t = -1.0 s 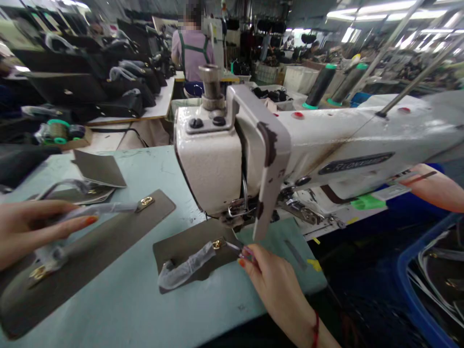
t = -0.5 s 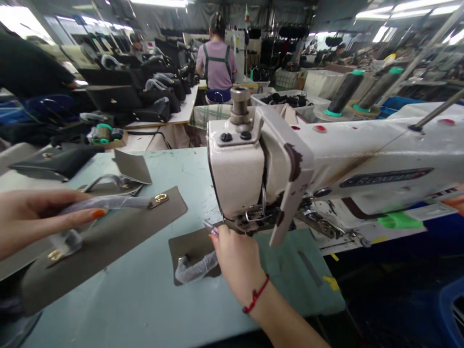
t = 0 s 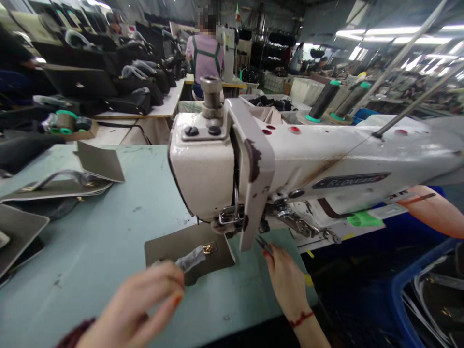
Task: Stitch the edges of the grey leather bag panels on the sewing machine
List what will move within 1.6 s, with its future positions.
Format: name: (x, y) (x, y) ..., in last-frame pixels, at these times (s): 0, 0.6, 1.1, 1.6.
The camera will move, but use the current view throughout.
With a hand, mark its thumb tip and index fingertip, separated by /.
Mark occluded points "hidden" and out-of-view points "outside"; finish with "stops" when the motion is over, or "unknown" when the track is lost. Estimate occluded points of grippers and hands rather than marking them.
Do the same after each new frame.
grey leather panel with wrapped handle: (188, 253) (151, 263) (155, 255) (167, 247)
left hand: (169, 292)/(180, 293) (205, 252)/(211, 227) (206, 241)/(208, 228) (207, 237)/(204, 234)
right hand: (270, 253)/(269, 248) (222, 249)/(212, 260) (223, 238)/(221, 257) (229, 245)/(215, 253)

